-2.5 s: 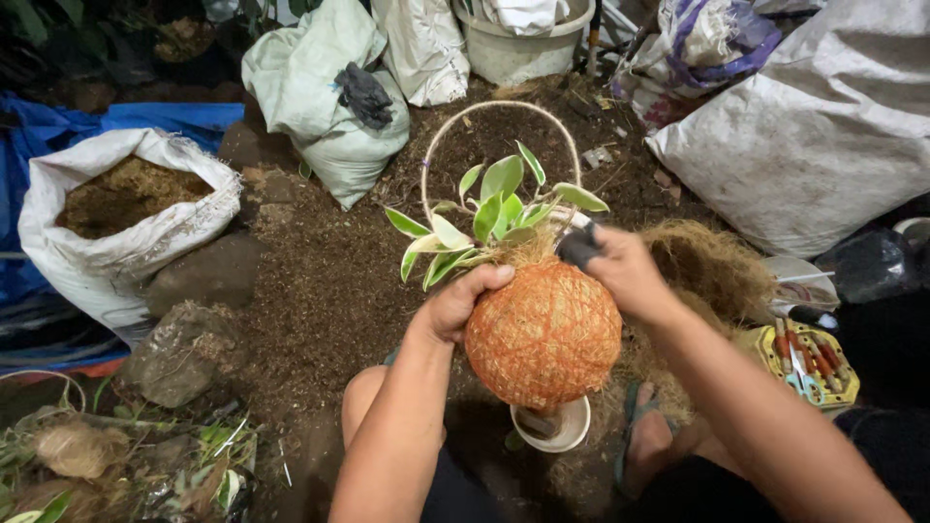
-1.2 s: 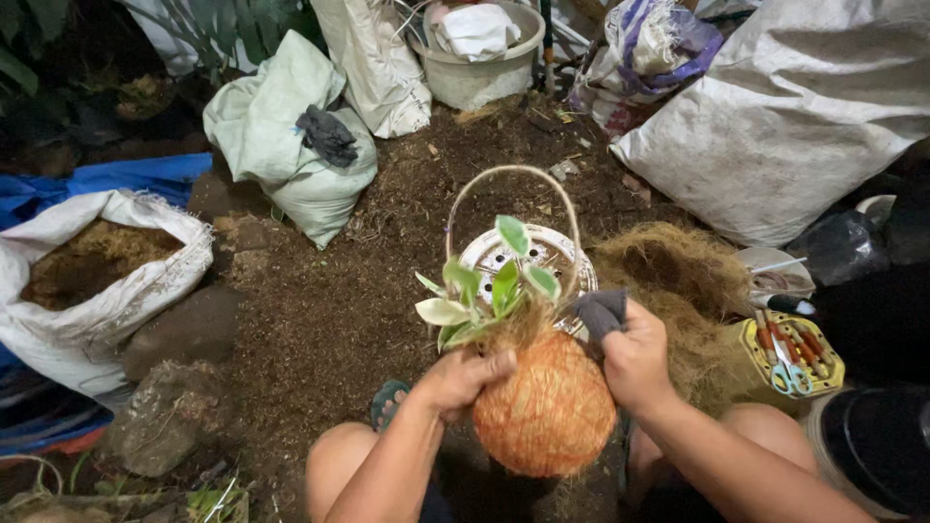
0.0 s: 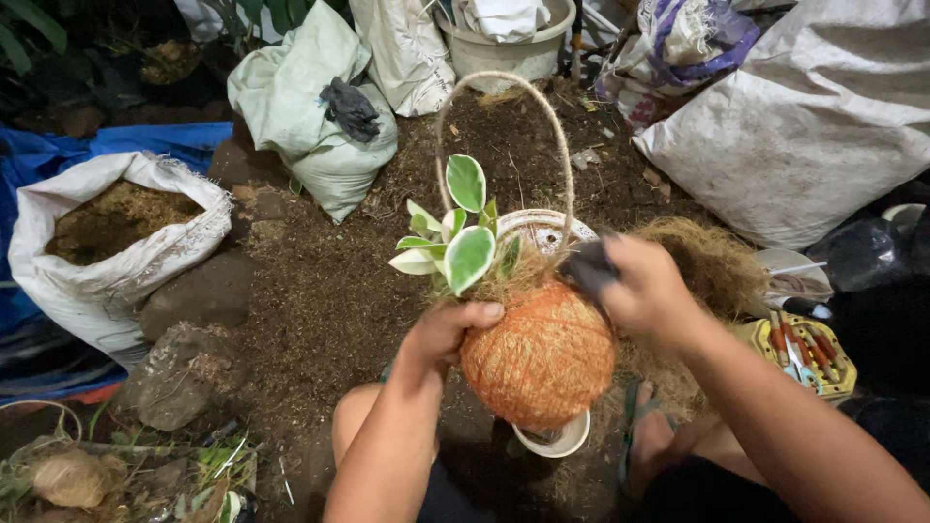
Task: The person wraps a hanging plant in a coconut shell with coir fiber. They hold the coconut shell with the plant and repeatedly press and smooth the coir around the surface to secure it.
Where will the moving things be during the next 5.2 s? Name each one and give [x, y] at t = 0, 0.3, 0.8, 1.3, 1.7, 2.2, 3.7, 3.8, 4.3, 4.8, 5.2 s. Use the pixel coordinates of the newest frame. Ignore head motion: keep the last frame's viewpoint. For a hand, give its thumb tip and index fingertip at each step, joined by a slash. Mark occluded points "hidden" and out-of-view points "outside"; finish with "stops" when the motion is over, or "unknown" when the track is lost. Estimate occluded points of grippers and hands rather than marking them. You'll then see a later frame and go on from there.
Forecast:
orange thread-wrapped coir ball with plant and hanging hoop: [538, 350] [519, 320] [531, 340] [520, 316] [533, 339] [525, 320] [560, 384] [568, 387] [511, 307] [494, 305] [517, 347]
small dark gray cloth: [589, 267] [581, 258] [570, 244] [568, 403] [550, 253] [576, 337] [569, 295] [564, 297] [566, 352] [568, 442] [543, 250]
left hand: [495, 312]/[505, 270] [460, 282]/[506, 263] [484, 293]/[510, 272] [474, 271]/[498, 258] [477, 296]/[506, 261] [479, 279]/[504, 257] [507, 354]/[520, 318] [508, 352]/[522, 315] [441, 278]/[466, 253] [446, 267]/[471, 243] [481, 312]/[501, 271]
right hand: [594, 280]/[584, 275] [522, 387]/[509, 360] [573, 255]/[560, 248] [574, 420]/[570, 407] [547, 265]/[540, 267] [578, 350]/[561, 325] [563, 305]/[555, 284] [557, 309]/[551, 295] [571, 345]/[555, 341] [604, 471]/[600, 454] [531, 260]/[525, 258]

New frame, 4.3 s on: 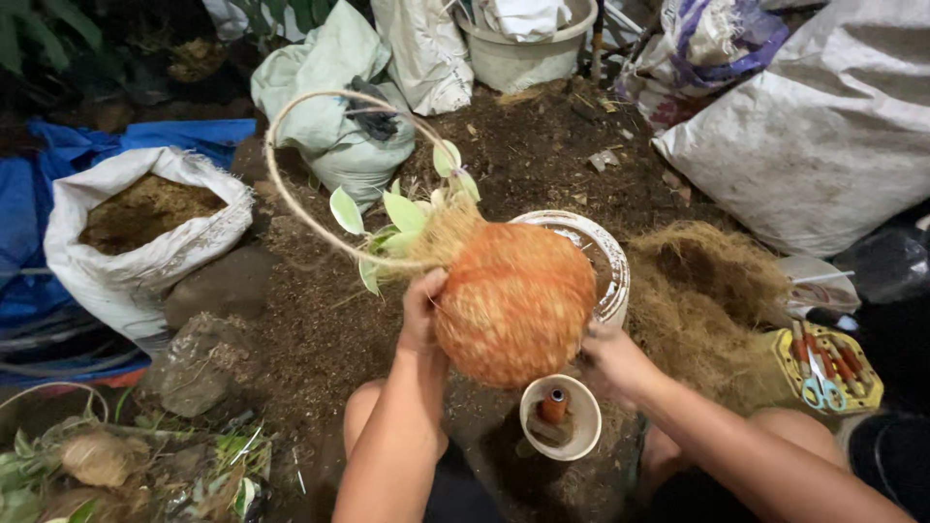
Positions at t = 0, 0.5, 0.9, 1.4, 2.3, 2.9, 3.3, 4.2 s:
orange thread-wrapped coir ball with plant and hanging hoop: [514, 301] [496, 299] [519, 340] [514, 330] [521, 349] [514, 336] [532, 328] [534, 333]
small dark gray cloth: [571, 346] [570, 436] [548, 244] [584, 370] [582, 278] [593, 430] hidden hidden
left hand: [444, 272]/[470, 247] [447, 261]/[474, 237] [482, 305]/[504, 265] [485, 287]/[504, 270] [498, 302]/[517, 277] [480, 290]/[508, 272] [492, 289]/[520, 267] [506, 312]/[523, 301]
right hand: [578, 340]/[562, 336] [607, 466]/[602, 449] [536, 254]/[530, 252] [599, 396]/[582, 362] [577, 290]/[572, 279] [596, 436]/[573, 411] [543, 300]/[543, 280] [538, 392]/[526, 365]

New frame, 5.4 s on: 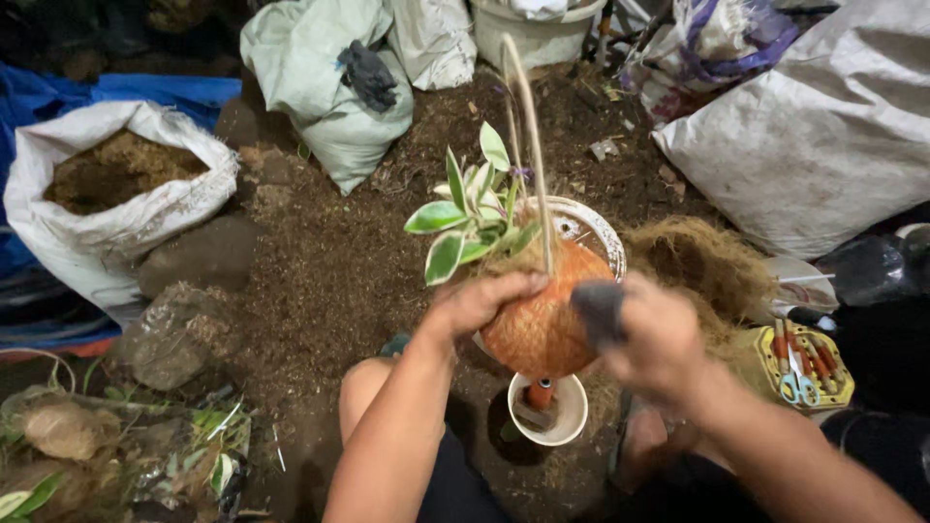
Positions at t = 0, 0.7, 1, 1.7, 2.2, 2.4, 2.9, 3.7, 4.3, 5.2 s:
orange thread-wrapped coir ball with plant and hanging hoop: [545, 307] [552, 286] [565, 311] [557, 316] [563, 345] [558, 359] [578, 345] [580, 292] [584, 301] [576, 283]
small dark gray cloth: [599, 311] [547, 402] [615, 218] [613, 226] [613, 230] [611, 255] [639, 270] [616, 231] [603, 209] [593, 200]
left hand: [539, 284]/[542, 263] [531, 288]/[531, 257] [538, 311]/[540, 257] [507, 311]/[526, 284] [513, 316]/[534, 299] [520, 322]/[529, 315] [552, 331]/[542, 269] [563, 297]/[530, 245] [569, 321]/[541, 267] [564, 287]/[535, 240]
right hand: [592, 325]/[586, 299] [557, 420]/[549, 409] [612, 229]/[597, 206] [540, 400]/[523, 381] [599, 236]/[585, 236] [610, 252]/[592, 248] [632, 271]/[618, 259] [535, 377]/[530, 373] [602, 221]/[587, 220] [565, 265]/[553, 252]

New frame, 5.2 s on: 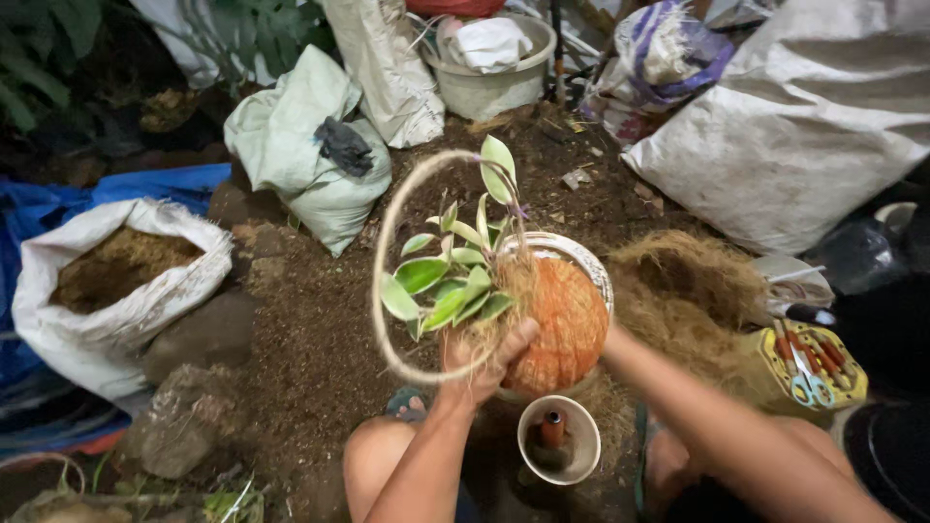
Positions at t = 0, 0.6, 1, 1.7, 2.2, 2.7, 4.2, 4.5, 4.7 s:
orange thread-wrapped coir ball with plant and hanging hoop: [546, 323] [535, 327] [524, 321] [553, 359] [537, 376] [527, 355] [557, 397] [528, 344] [524, 346]
small dark gray cloth: [559, 235] [553, 230] [552, 430] [572, 368] [588, 320] hidden hidden [539, 434] [570, 406]
left hand: [535, 330]/[503, 286] [537, 317]/[504, 280] [527, 307]/[507, 295] [532, 342]/[515, 295] [509, 363]/[502, 297] [466, 338]/[476, 280] [512, 385]/[526, 306] [492, 337]/[493, 283] [508, 333]/[504, 289]
right hand: [543, 301]/[531, 290] [561, 254]/[553, 251] [572, 439]/[565, 429] [564, 313]/[552, 306] [593, 335]/[582, 331] [530, 431]/[518, 415] [559, 303]/[548, 289] [550, 437]/[527, 412] [581, 421]/[556, 396]

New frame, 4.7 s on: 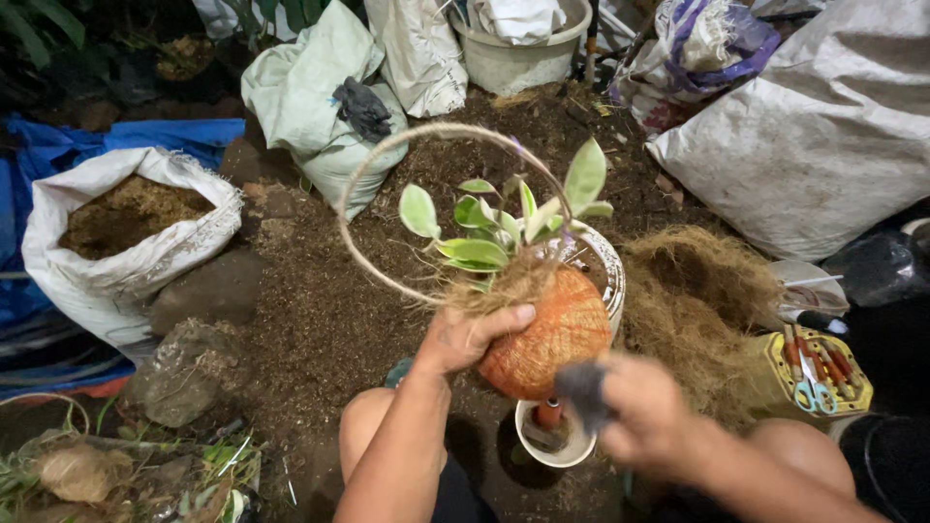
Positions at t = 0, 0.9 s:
orange thread-wrapped coir ball with plant and hanging hoop: [542, 330] [561, 317]
small dark gray cloth: [583, 394] [644, 255]
left hand: [528, 315]/[526, 270] [486, 305]/[511, 271]
right hand: [592, 409]/[570, 382] [634, 275]/[625, 253]

